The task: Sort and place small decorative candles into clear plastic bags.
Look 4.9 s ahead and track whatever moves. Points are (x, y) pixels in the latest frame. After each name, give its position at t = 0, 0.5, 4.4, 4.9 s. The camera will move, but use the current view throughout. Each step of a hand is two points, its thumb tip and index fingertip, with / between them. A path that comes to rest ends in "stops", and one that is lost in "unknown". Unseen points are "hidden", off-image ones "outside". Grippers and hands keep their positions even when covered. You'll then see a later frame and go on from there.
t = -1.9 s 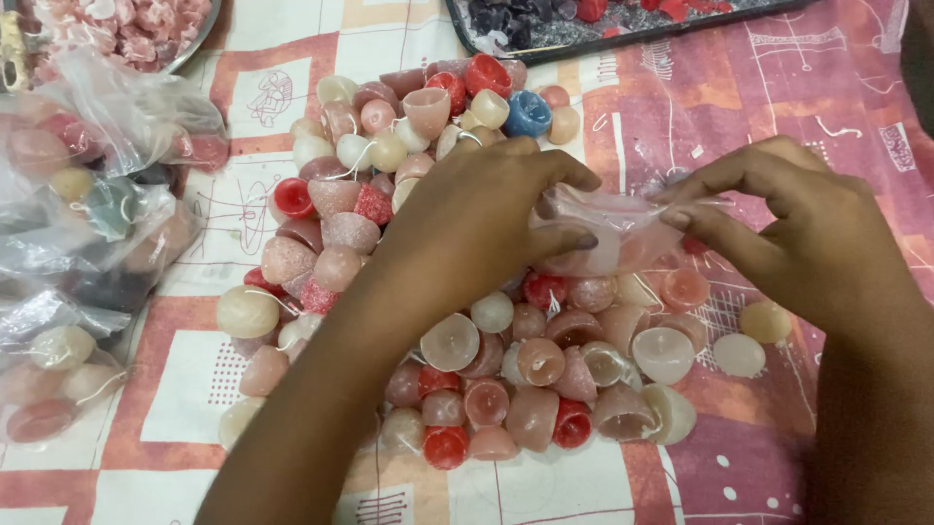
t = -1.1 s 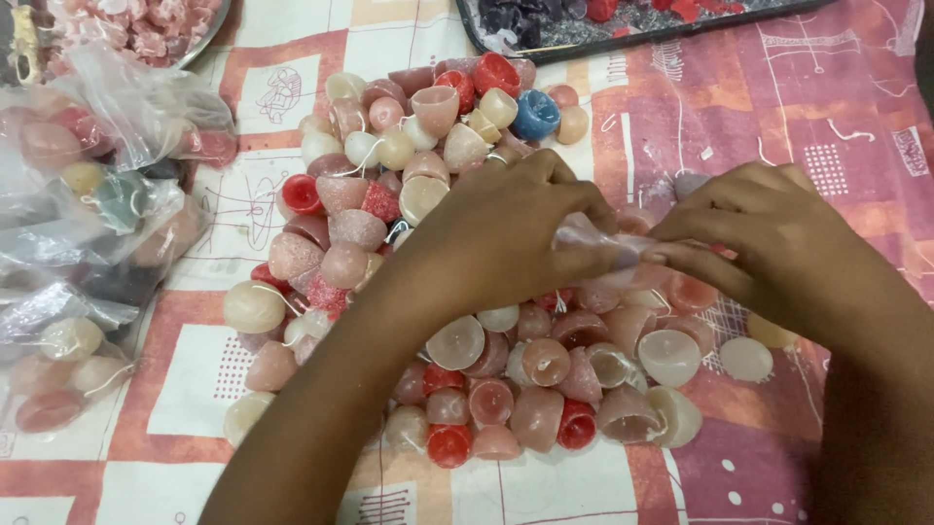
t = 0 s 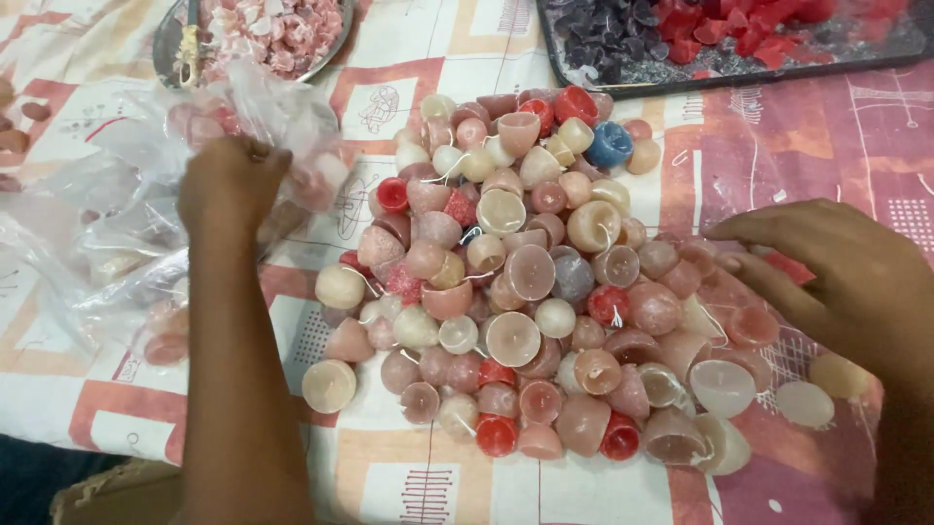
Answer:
clear plastic bag of pink and white candles: (304, 172) hidden hidden (320, 157)
clear plastic zip bag: hidden hidden (345, 202) (703, 244)
left hand: (282, 154)/(275, 163) (349, 170)/(347, 139) (297, 331)/(278, 251) (638, 219)/(661, 192)

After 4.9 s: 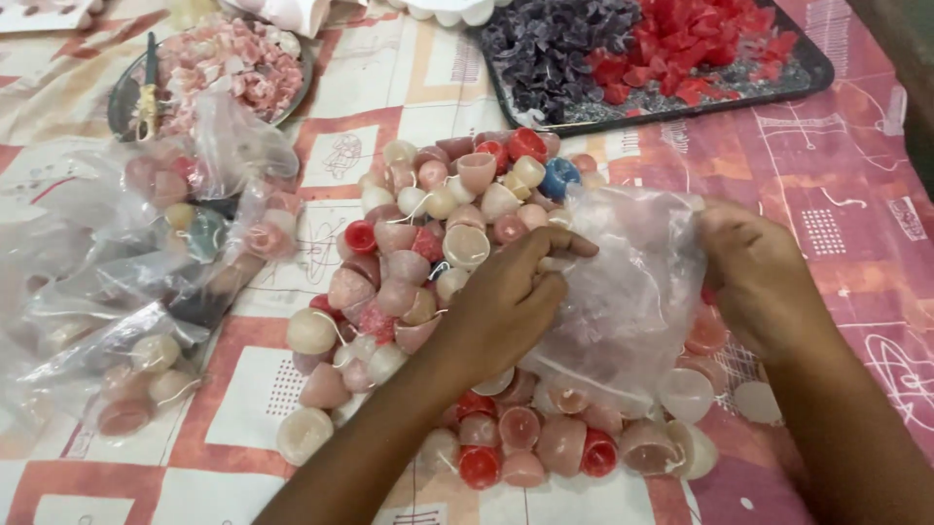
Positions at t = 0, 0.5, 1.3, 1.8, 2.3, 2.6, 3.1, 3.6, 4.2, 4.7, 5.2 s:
clear plastic zip bag: (620, 292) (641, 335) (642, 245) (575, 241) (583, 240) (589, 254) (605, 245) (617, 259) (643, 256) (673, 248) (628, 233)
gray cone candle: hidden (718, 243) (718, 243) (718, 243) (718, 243) (718, 243) (718, 243) (718, 243) (723, 244) (755, 281) (694, 256)
left hand: (562, 275)/(581, 250) (597, 308)/(582, 241) (548, 273)/(559, 243) (582, 316)/(574, 232) (565, 290)/(561, 271) (534, 260)/(540, 248) (608, 361)/(634, 294) (629, 382)/(659, 324) (563, 283)/(611, 235) (595, 272)/(653, 202) (683, 342)/(723, 270)
right hand: (724, 209)/(680, 209) (771, 203)/(745, 197) (737, 216)/(751, 215) (642, 287)/(649, 265) (640, 298)/(655, 295) (641, 334)/(641, 325) (629, 386)/(611, 329) (618, 352)/(610, 287) (707, 253)/(719, 231) (732, 320)/(761, 229) (676, 333)/(680, 303)

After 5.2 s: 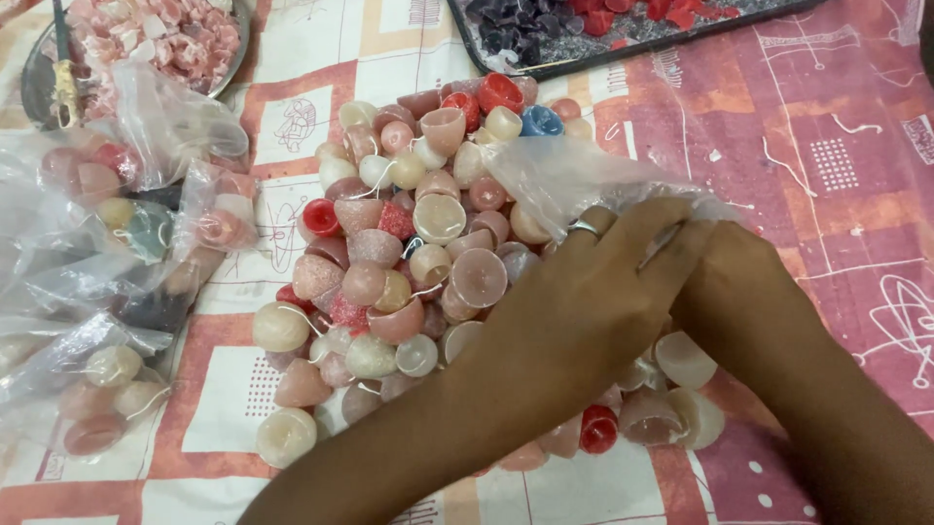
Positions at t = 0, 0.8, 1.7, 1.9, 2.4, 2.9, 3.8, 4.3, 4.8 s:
clear plastic zip bag: (591, 182) (608, 183) (564, 167) (611, 175) (597, 165) (607, 183) (600, 170) stops
gray cone candle: (660, 200) (582, 171) hidden hidden (582, 166) (584, 166) (563, 169) stops
frosted red cone candle: hidden (720, 237) (664, 256) (640, 240) (556, 184) (562, 189) (552, 190) stops
left hand: (658, 300)/(699, 217) (518, 203)/(575, 125) (619, 272)/(658, 166) (570, 213)/(600, 131) (516, 183)/(554, 104) (522, 205)/(575, 119) (510, 193)/(559, 104) (508, 191)/(566, 113) (507, 204)/(561, 116)
right hand: (657, 284)/(660, 252) (722, 262)/(690, 216) (627, 259)/(644, 199) (624, 222)/(633, 173) (783, 177)/(787, 167) (678, 263)/(674, 235) (611, 315)/(592, 294) (674, 338)/(649, 311) (720, 372)/(692, 349)

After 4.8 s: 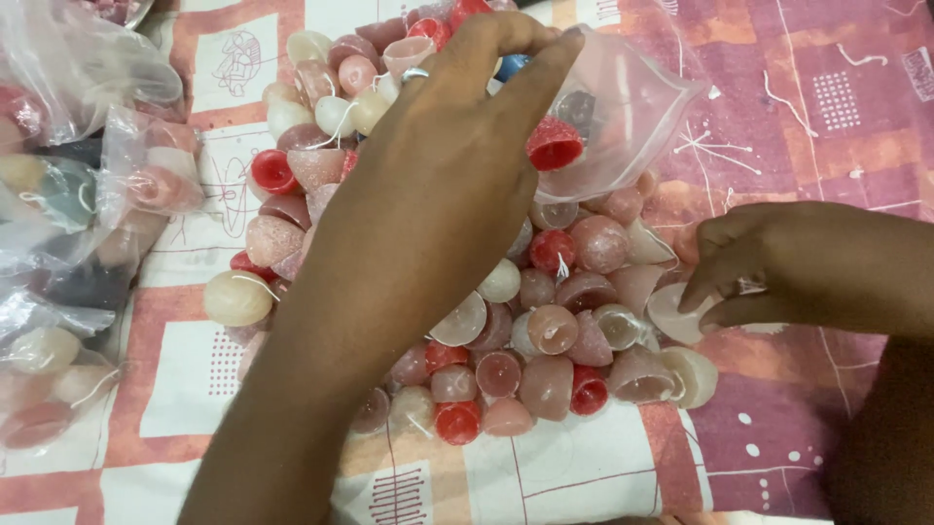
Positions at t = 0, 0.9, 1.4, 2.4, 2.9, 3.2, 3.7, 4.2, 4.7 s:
clear plastic zip bag: (613, 117) (598, 149) (575, 121) (608, 147) (605, 136) (597, 142) (583, 48) (565, 64) (580, 51)
gray cone candle: (576, 112) hidden hidden (582, 135) (572, 124) hidden hidden hidden hidden
frosted red cone candle: (553, 144) hidden hidden (566, 159) (557, 154) (560, 154) (545, 159) (536, 162) (560, 144)
translucent white cup candle: (679, 312) (639, 158) (600, 165) (524, 178) (511, 172) (510, 159) (509, 141) (481, 158) (509, 150)
cream cup candle: (689, 376) (689, 376) (689, 376) (696, 397) (770, 316) (710, 240) (574, 70) (585, 98) (610, 71)
left hand: (496, 155)/(564, 35) (562, 199)/(616, 76) (583, 250)/(623, 84) (497, 163)/(578, 27) (511, 174)/(567, 41) (544, 174)/(588, 50) (477, 77)/outside (393, 52)/(450, 20) (424, 69)/(367, 36)
right hand: (722, 331)/(691, 307) (643, 215)/(679, 97) (605, 221)/(605, 181) (729, 416)/(681, 360) (787, 361)/(746, 272) (615, 192)/(594, 96) (645, 95)/(668, 38) outside outside

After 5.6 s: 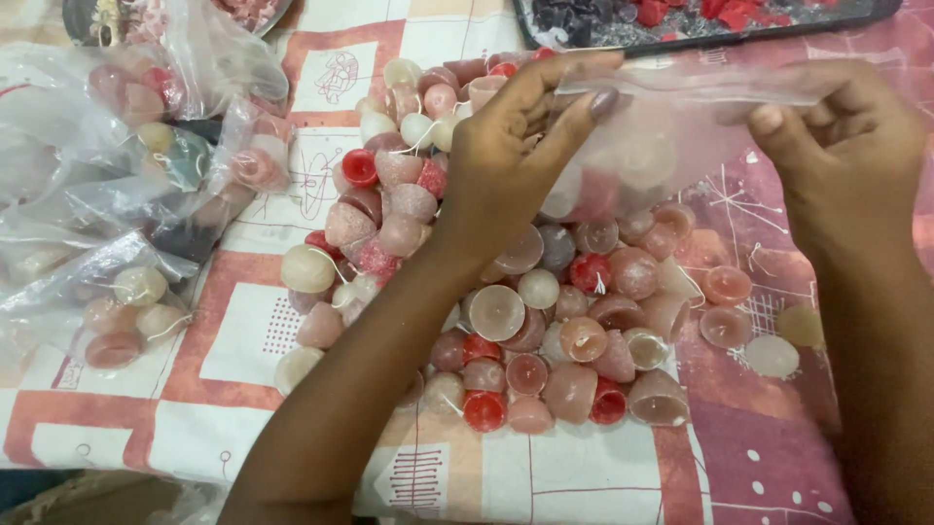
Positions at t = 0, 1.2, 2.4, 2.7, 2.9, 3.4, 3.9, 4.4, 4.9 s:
clear plastic zip bag: (664, 134) (658, 145) (654, 185) (653, 186) (640, 183) (644, 168) (645, 177) (648, 183) (638, 185)
left hand: (593, 106)/(606, 62) (593, 122)/(606, 77) (603, 181)/(604, 148) (607, 166)/(597, 152) (602, 174)/(581, 165) (594, 143)/(597, 132) (587, 137)/(602, 118) (569, 140)/(609, 132) (598, 202)/(592, 172)
right hand: (754, 108)/(763, 91) (746, 137)/(745, 123) (741, 165)/(721, 152) (722, 188)/(711, 170) (719, 205)/(718, 187) (731, 145)/(724, 132) (725, 155)/(721, 137) (684, 228)/(698, 167) (688, 213)/(693, 177)

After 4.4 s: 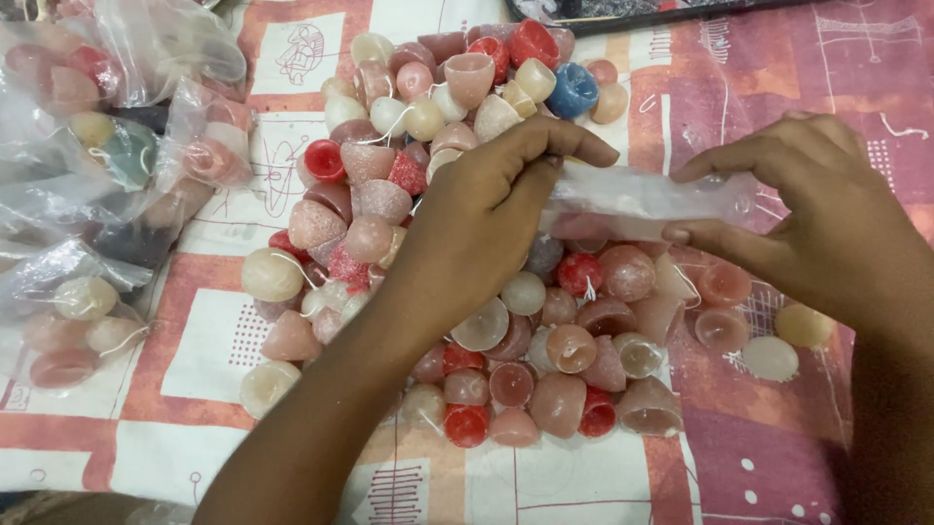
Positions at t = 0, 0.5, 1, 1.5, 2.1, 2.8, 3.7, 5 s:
clear plastic zip bag: (642, 204) (631, 205) (633, 201) (631, 212) (637, 215) (98, 77) (131, 72) (100, 58)
translucent white cup candle: hidden hidden hidden hidden hidden (151, 131) (178, 115) hidden
cream cup candle: hidden hidden (659, 209) (655, 221) (354, 136) (69, 57) (95, 48) hidden
left hand: (552, 163)/(597, 153) (585, 230)/(579, 195) (576, 184)/(571, 181) (608, 224)/(594, 181) (607, 205)/(603, 186) (41, 90)/(6, 77) (92, 98)/(15, 31) (272, 118)/(251, 82)
right hand: (681, 248)/(696, 179) (686, 233)/(691, 192) (685, 194)/(690, 168) (665, 212)/(678, 199) (668, 191)/(698, 179) (759, 157)/(770, 139) (705, 182)/(710, 156) (715, 197)/(715, 159)

